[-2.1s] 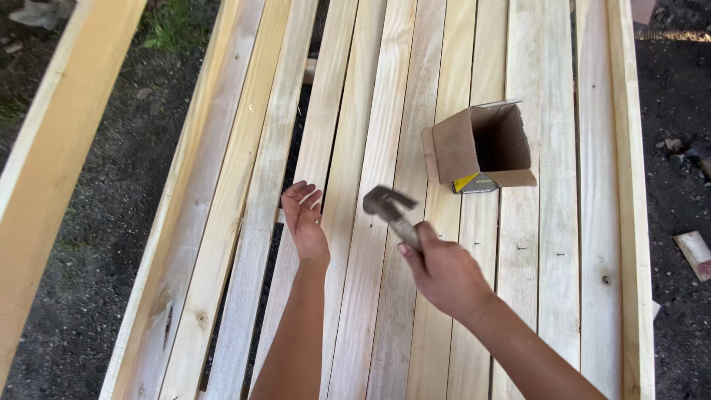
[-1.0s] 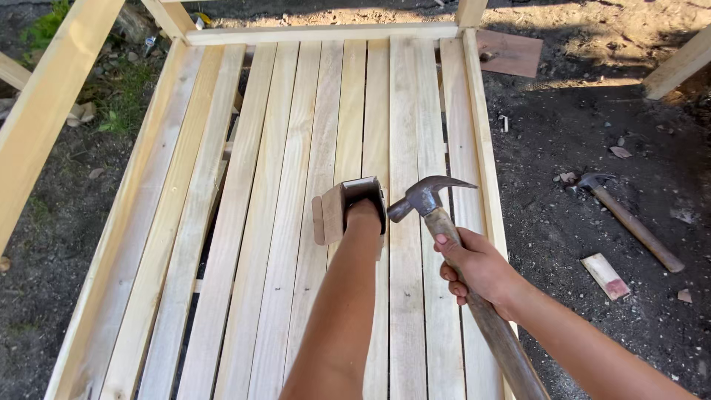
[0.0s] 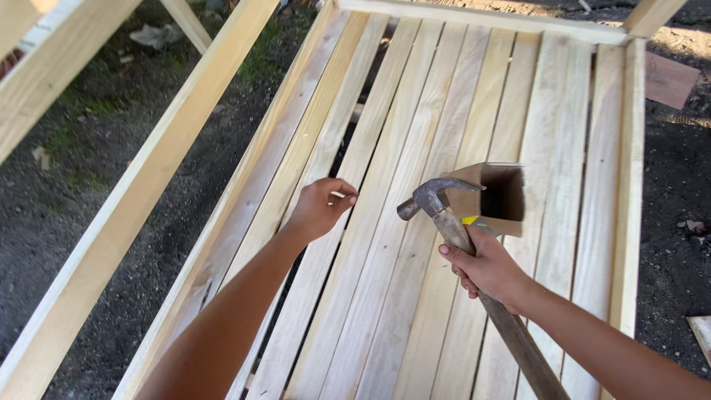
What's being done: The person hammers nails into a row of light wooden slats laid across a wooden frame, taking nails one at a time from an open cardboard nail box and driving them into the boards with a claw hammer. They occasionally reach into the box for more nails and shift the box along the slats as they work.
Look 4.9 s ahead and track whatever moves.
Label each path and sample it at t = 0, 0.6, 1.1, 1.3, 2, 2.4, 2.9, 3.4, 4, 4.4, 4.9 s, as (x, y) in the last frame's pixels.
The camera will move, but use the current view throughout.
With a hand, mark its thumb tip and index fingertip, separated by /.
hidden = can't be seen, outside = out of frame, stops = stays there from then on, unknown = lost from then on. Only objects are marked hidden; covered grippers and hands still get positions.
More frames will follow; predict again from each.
claw hammer with wooden handle: (471, 261) (431, 268) (426, 272) (427, 271) (408, 284) (415, 287) (400, 268) (559, 277) (475, 265) (466, 263) (473, 273)
open cardboard nail box: (492, 198) (492, 198) (492, 198) (492, 198) (492, 198) (492, 198) (492, 198) (496, 199) (407, 190) stops
left hand: (354, 195)/(353, 192) (365, 239)/(364, 235) (365, 243)/(364, 242) (366, 244)/(365, 243) (372, 248)/(368, 246) (348, 248)/(354, 230) (336, 240)/(340, 222) (481, 228)/(500, 215) (395, 185)/(411, 186) (423, 215)/(427, 211) (416, 185)/(425, 177)
right hand: (441, 245)/(455, 255) (416, 249)/(422, 261) (413, 255)/(423, 263) (414, 258)/(425, 267) (394, 284)/(410, 288) (392, 283)/(413, 277) (390, 271)/(404, 276) (554, 250)/(546, 259) (465, 252)/(461, 262) (455, 253)/(451, 262) (462, 263)/(459, 265)

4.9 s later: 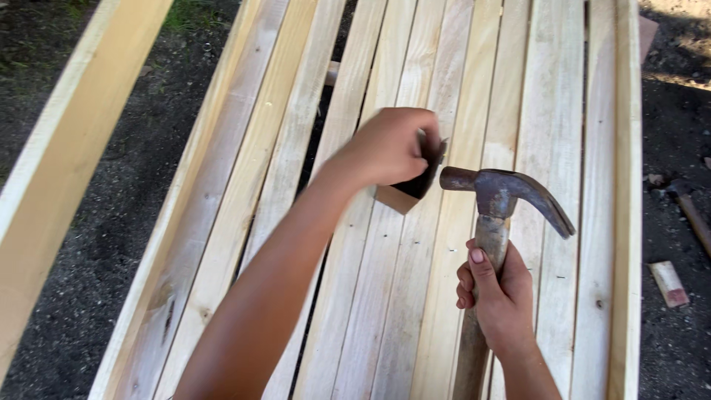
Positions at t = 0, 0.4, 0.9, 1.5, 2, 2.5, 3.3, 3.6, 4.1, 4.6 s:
claw hammer with wooden handle: (487, 258) (398, 263) (400, 266) (357, 280) (386, 272) (413, 280) (408, 286) stops
small metal nail: hidden hidden hidden (269, 275) (279, 260) (318, 222) (322, 219) (319, 221) stops
left hand: (415, 161)/(426, 151) (311, 233)/(312, 220) (288, 260)/(283, 254) (274, 275)/(270, 267) (281, 263)/(280, 259) (315, 223)/(320, 219) (320, 222)/(327, 198) (317, 222)/(321, 204) (316, 222)/(317, 201) (316, 223)/(313, 206)
right hand: (476, 248)/(468, 249) (380, 255)/(389, 261) (382, 258)/(395, 257) (343, 281)/(358, 281) (367, 265)/(381, 264) (395, 277)/(409, 281) (392, 280)/(405, 282) stops

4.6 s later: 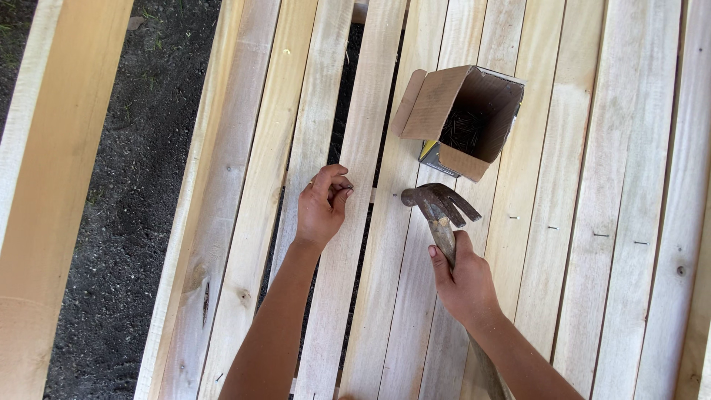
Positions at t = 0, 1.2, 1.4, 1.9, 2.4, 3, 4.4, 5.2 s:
claw hammer with wooden handle: (450, 253) (426, 234) (433, 250) (432, 250) (438, 244) (406, 226) (544, 234) (398, 211)
open cardboard nail box: (460, 120) (460, 120) (460, 120) (460, 120) (460, 120) (460, 120) (423, 122) (465, 121)
left hand: (347, 188)/(344, 170) (358, 189)/(343, 176) (360, 188)/(344, 174) (329, 207)/(318, 189) (341, 208)/(313, 181) (341, 205)/(313, 177) (441, 127)/(447, 117) (291, 191)/(291, 188)
right hand: (433, 247)/(445, 250) (411, 236)/(426, 236) (420, 249)/(433, 248) (420, 251)/(435, 243) (421, 244)/(436, 244) (390, 224)/(405, 224) (518, 224)/(532, 240) (376, 203)/(392, 198)

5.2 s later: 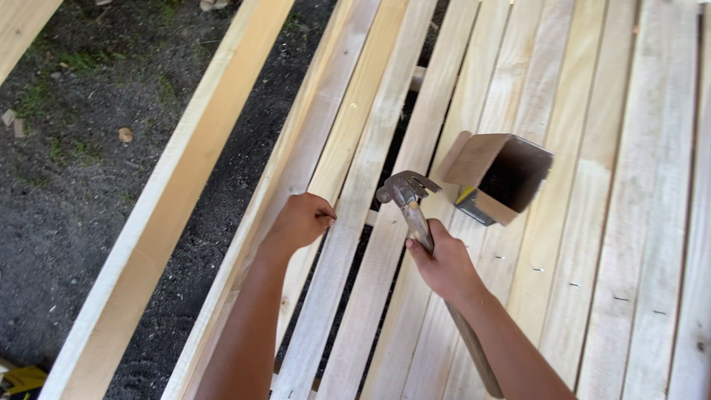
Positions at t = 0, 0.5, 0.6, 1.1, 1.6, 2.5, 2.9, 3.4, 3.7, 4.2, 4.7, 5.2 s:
claw hammer with wooden handle: (428, 250) (419, 242) (420, 241) (411, 241) (409, 242) (409, 242) (410, 241) (396, 242) (415, 239) (388, 237) (545, 226) (542, 235)
open cardboard nail box: (498, 178) (498, 178) (498, 178) (498, 178) (498, 178) (498, 178) (498, 178) (498, 178) (498, 178) (498, 178) (490, 177) (440, 169)
small metal nail: (331, 217) (343, 214) (344, 215) (346, 212) (350, 211) (350, 212) (353, 210) (355, 208) (357, 209) hidden hidden hidden
left hand: (332, 219)/(333, 216) (340, 222)/(345, 209) (345, 219)/(345, 208) (347, 213)/(347, 210) (350, 211)/(348, 211) (348, 209)/(347, 211) (351, 214)/(347, 207) (355, 212)/(338, 199) (343, 215)/(333, 197) (324, 214)/(320, 197) (475, 180)/(477, 187) (478, 176)/(472, 164)
right hand: (409, 240)/(423, 237) (405, 240)/(420, 238) (405, 238)/(419, 236) (401, 244)/(413, 235) (399, 244)/(411, 238) (399, 244)/(410, 238) (400, 244)/(412, 238) (383, 244)/(397, 241) (394, 233)/(409, 232) (383, 247)/(397, 246) (525, 219)/(536, 221) (526, 230)/(535, 231)

